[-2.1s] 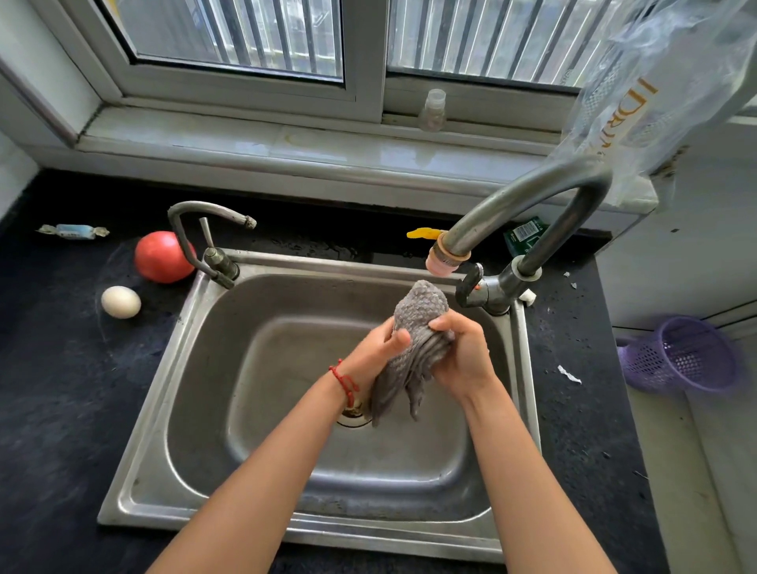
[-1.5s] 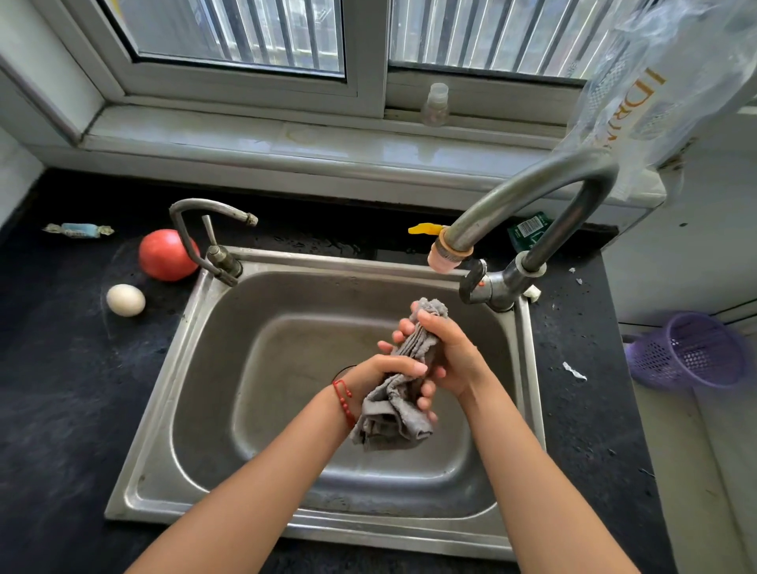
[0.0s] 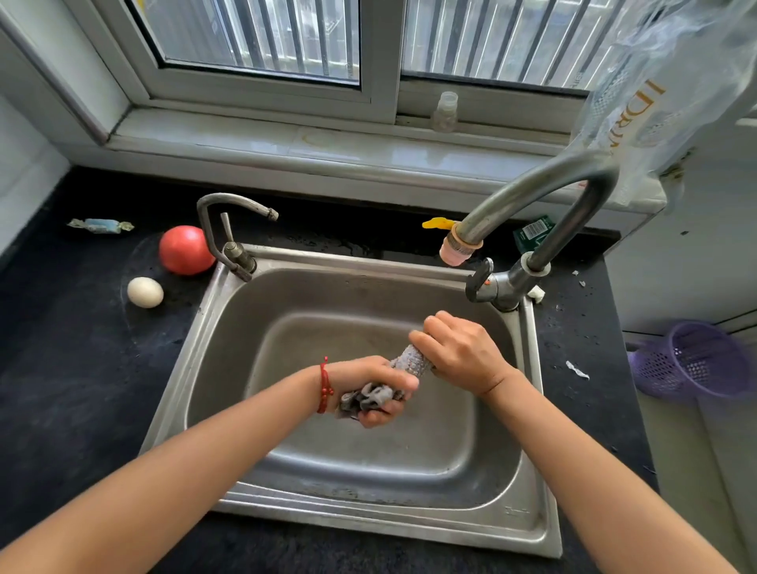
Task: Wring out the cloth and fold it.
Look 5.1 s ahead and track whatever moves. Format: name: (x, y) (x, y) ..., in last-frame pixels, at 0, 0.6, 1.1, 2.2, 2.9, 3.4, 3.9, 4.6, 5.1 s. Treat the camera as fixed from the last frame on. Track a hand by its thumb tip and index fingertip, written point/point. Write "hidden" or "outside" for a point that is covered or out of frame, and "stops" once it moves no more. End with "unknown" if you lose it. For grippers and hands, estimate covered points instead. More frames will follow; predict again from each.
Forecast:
grey textured cloth: (387, 381) (406, 386) (386, 375) (405, 382) (411, 377) (401, 366) (396, 363) (407, 353) (405, 363)
left hand: (426, 393)/(403, 397) (395, 385)/(394, 373) (415, 356)/(406, 376) (390, 373)/(400, 358) (393, 374)/(392, 357) (405, 393)/(387, 386) (393, 365)/(405, 358) (373, 335)/(375, 335) (350, 302)/(355, 321)
right hand: (424, 331)/(419, 332) (423, 399)/(424, 398) (418, 370)/(418, 326) (405, 392)/(405, 398) (407, 392)/(417, 375) (409, 346)/(418, 356) (411, 338)/(402, 335) (447, 336)/(428, 334) (468, 314)/(450, 322)

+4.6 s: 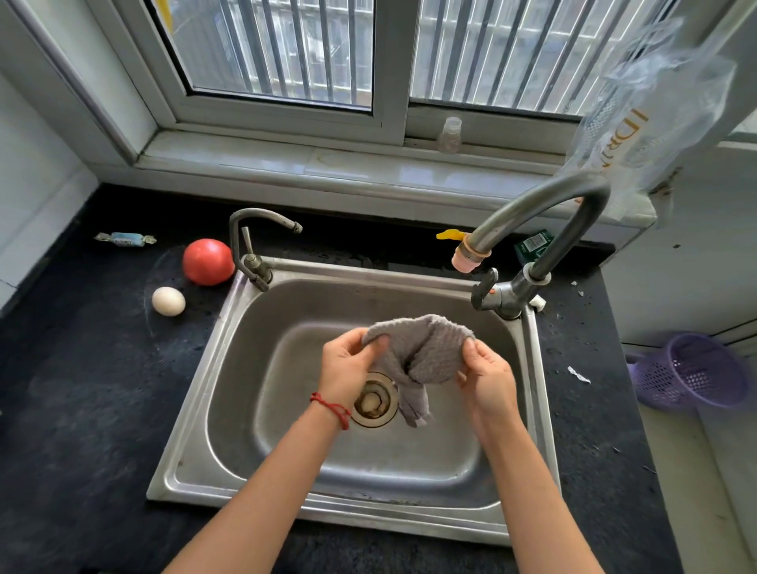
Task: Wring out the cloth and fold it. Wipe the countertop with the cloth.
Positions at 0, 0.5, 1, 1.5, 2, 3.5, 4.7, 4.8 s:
grey textured cloth: (420, 355) (418, 365) (415, 366) (410, 369) (408, 368) (394, 393) outside outside
left hand: (387, 339)/(390, 338) (366, 308)/(370, 326) (383, 335)/(403, 325) (384, 356)/(372, 306) (389, 370)/(378, 359) (384, 382)/(393, 368) outside outside
right hand: (456, 339)/(439, 338) (476, 318)/(460, 326) (459, 328)/(444, 335) (443, 346)/(450, 330) (442, 357)/(452, 345) (413, 377)/(397, 356) outside outside

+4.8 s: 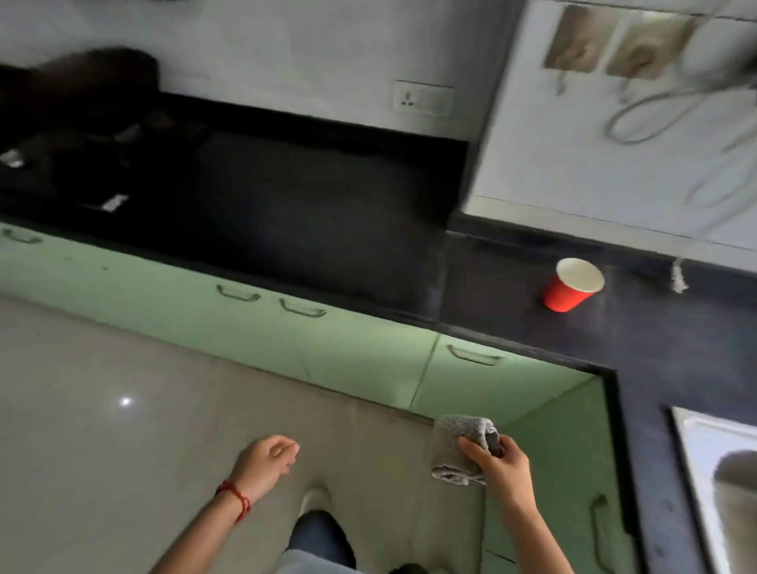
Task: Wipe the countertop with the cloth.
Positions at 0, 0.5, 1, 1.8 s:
grey textured cloth: (462, 450) (384, 324) (391, 219) (403, 162)
left hand: (298, 447)/(297, 457) (256, 318)/(258, 318) (314, 231)/(311, 222) (330, 226)/(324, 224)
right hand: (460, 445)/(473, 447) (381, 320)/(393, 321) (389, 216)/(399, 212) (401, 179)/(403, 163)

